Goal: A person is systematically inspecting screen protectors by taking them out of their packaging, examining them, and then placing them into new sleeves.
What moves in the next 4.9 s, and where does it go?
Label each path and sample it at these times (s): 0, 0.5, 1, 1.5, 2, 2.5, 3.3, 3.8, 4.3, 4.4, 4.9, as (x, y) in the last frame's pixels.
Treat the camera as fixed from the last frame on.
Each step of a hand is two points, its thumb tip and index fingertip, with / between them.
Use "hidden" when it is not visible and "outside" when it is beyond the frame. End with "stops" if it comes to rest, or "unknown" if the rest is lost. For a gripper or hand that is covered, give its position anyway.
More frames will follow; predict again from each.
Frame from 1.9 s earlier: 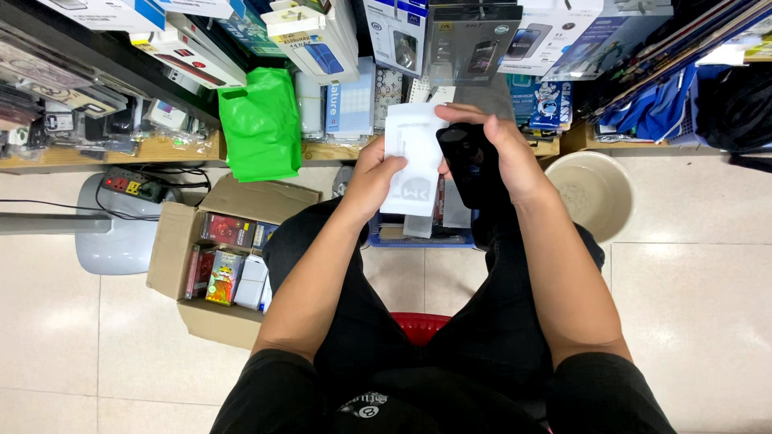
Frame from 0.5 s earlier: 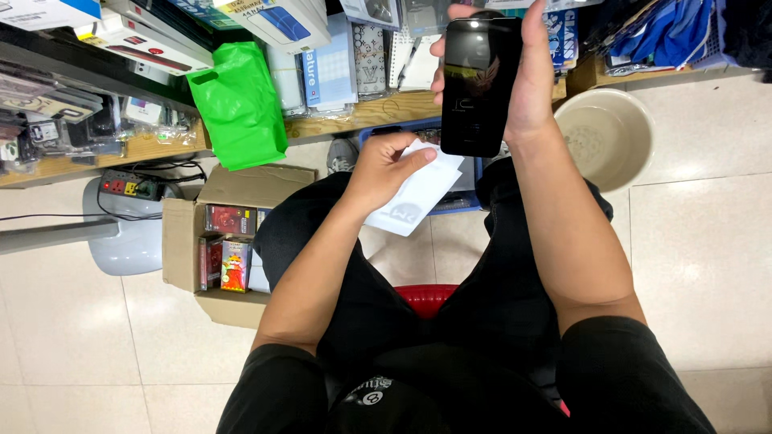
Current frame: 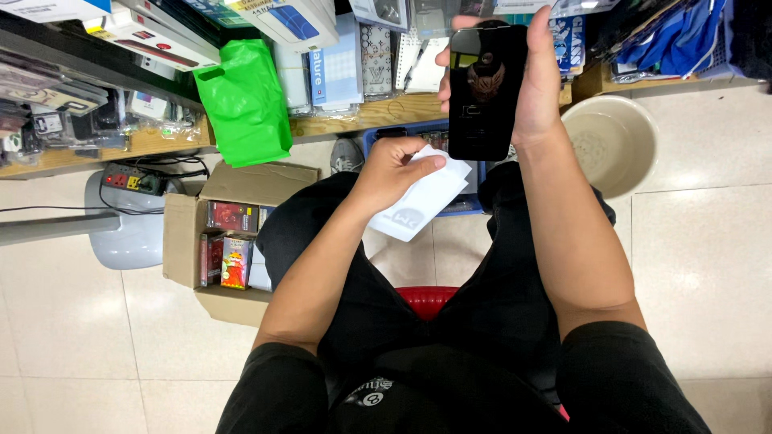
black glass screen protector: (485, 90) (478, 92) (470, 83) (445, 87) (437, 89) (444, 77) hidden hidden hidden hidden hidden
white paper sleeve: (421, 195) (428, 198) (446, 195) (432, 176) (432, 166) (438, 156) (397, 134) (404, 136) (414, 120) (407, 107) (463, 164)
left hand: (442, 156)/(433, 168) (450, 164)/(440, 175) (453, 153)/(452, 162) (411, 127)/(416, 119) (409, 122)/(409, 122) (411, 123)/(409, 113) (381, 105)/(379, 93) (388, 105)/(385, 95) (398, 96)/(401, 95) (388, 90)/(392, 93) (406, 125)/(399, 105)
right hand: (547, 7)/(453, 18) (534, 10)/(442, 22) (518, 17)/(446, 35) (497, 28)/(440, 25) (485, 37)/(431, 34) (494, 29)/(444, 27) (416, 93)/(405, 90) (423, 100)/(418, 92) (426, 80)/(429, 42) (423, 90)/(425, 68) (478, 161)/(473, 153)

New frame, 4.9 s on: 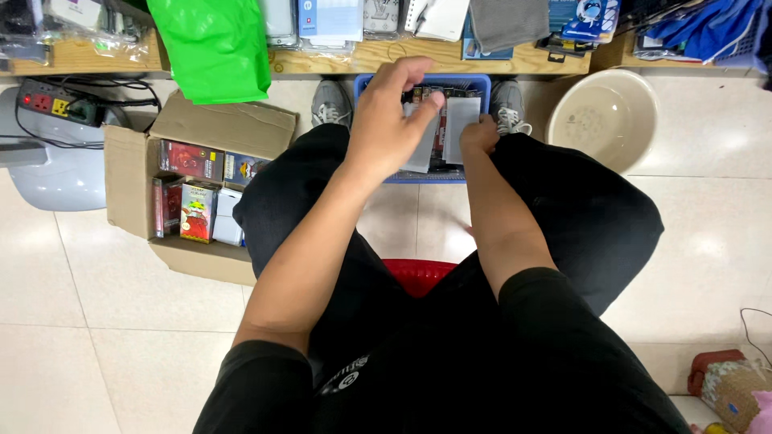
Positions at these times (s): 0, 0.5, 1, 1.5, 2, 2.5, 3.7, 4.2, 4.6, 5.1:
white paper sleeve: (421, 143) (421, 143) (421, 138) (416, 106) (463, 62) (496, 112) (458, 60) (457, 123) (464, 139) (465, 138)
left hand: (435, 92)/(428, 65) (431, 114)/(418, 73) (422, 108)/(409, 68) (412, 95)/(398, 57) (459, 112)/(456, 96) (478, 131)/(497, 89) (456, 103)/(438, 45) (431, 87)/(494, 91) (444, 96)/(498, 120) (441, 104)/(489, 124)
right hand: (477, 127)/(473, 117) (437, 141)/(448, 126) (424, 148)/(437, 144) (431, 116)/(438, 128) (492, 61)/(484, 50) (544, 30)/(540, 28) (504, 36)/(491, 36) (513, 41)/(509, 49) (521, 57)/(523, 48) (520, 64)/(521, 63)

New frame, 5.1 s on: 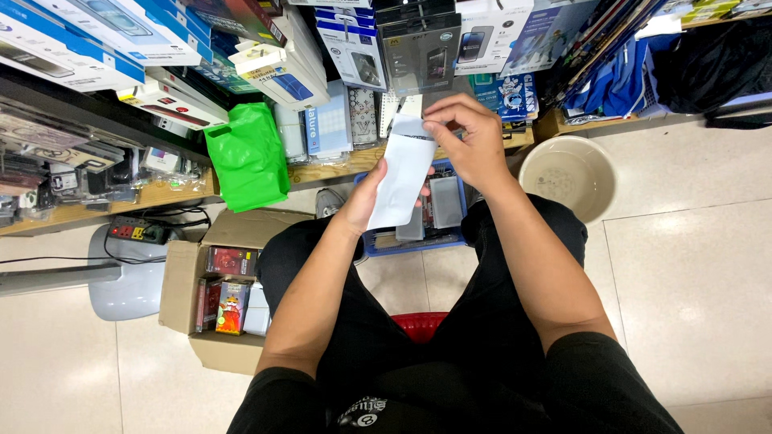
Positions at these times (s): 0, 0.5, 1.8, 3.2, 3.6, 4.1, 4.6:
white paper sleeve: (402, 172) (402, 171) (411, 185) (411, 194) (409, 200) (392, 195) (381, 166)
black glass screen protector: hidden hidden hidden (436, 130) (481, 101) (413, 164) (389, 161)
left hand: (385, 156)/(428, 168) (386, 153)/(427, 163) (395, 173)/(438, 174) (399, 175)/(430, 165) (402, 187)/(427, 168) (387, 159)/(430, 154) (367, 146)/(409, 130)
right hand: (425, 123)/(424, 122) (427, 118)/(424, 119) (439, 137)/(436, 140) (457, 102)/(454, 109) (524, 66)/(516, 66) (427, 112)/(423, 119) (442, 105)/(431, 93)

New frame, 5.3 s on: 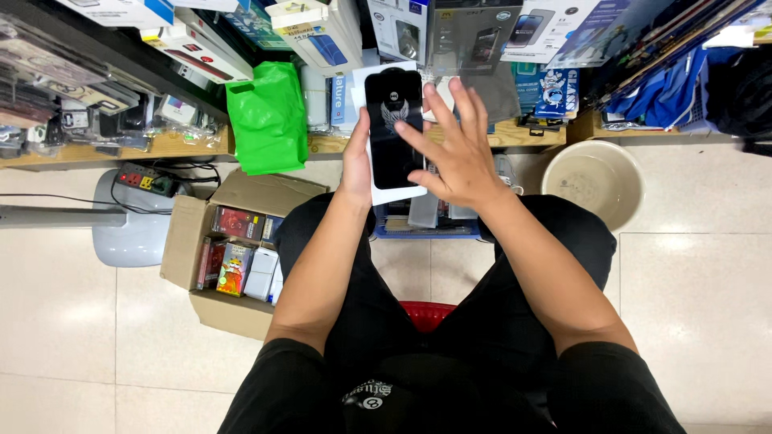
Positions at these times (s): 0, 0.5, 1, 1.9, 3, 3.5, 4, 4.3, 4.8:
white paper sleeve: (386, 139) (384, 140) (406, 156) (383, 140) (391, 148) (367, 127) (370, 130) (385, 143) (408, 156)
black glass screen protector: (396, 129) (395, 135) (420, 151) (393, 132) (405, 144) (379, 122) (379, 126) (396, 140) (419, 152)
left hand: (370, 109)/(413, 102) (362, 115)/(406, 105) (403, 134)/(431, 119) (370, 111)/(410, 100) (384, 121)/(405, 108) (351, 98)/(396, 90) (347, 103)/(404, 96) (367, 117)/(416, 113) (396, 129)/(426, 128)
right hand: (411, 176)/(398, 119) (412, 197)/(394, 139) (411, 180)/(398, 114) (391, 190)/(377, 136) (398, 182)/(384, 119) (371, 221)/(350, 176) (388, 202)/(366, 161) (418, 172)/(399, 116) (424, 154)/(421, 91)

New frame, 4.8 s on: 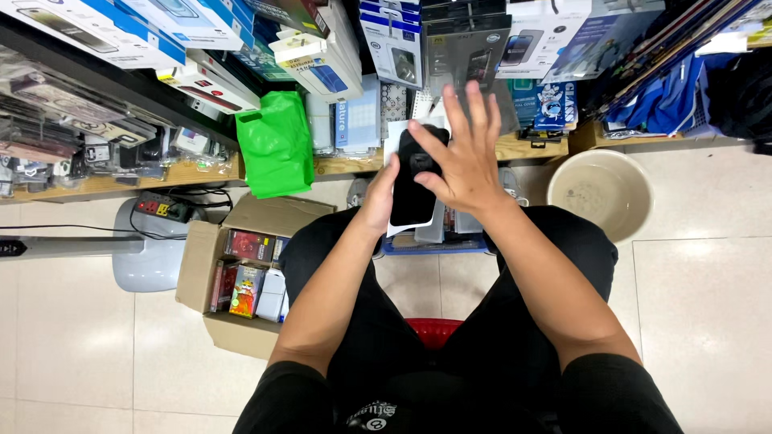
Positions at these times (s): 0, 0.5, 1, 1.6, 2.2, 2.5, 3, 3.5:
white paper sleeve: (407, 178) (397, 169) (388, 166) (349, 149) (394, 170) (399, 172) (393, 169) (393, 166)
black glass screen protector: (417, 175) (408, 168) (398, 163) (356, 141) (404, 168) (410, 169) (406, 163) (401, 171)
left hand: (393, 154)/(423, 152) (380, 146)/(419, 139) (373, 141)/(409, 130) (326, 125)/(369, 105) (375, 144)/(422, 141) (385, 146)/(429, 144) (398, 141)/(411, 129) (408, 147)/(408, 138)
right hand: (419, 178)/(413, 119) (428, 170)/(420, 111) (398, 203)/(385, 145) (387, 226)/(365, 186) (432, 177)/(416, 120) (426, 173)/(417, 114) (412, 184)/(395, 132) (408, 173)/(395, 126)

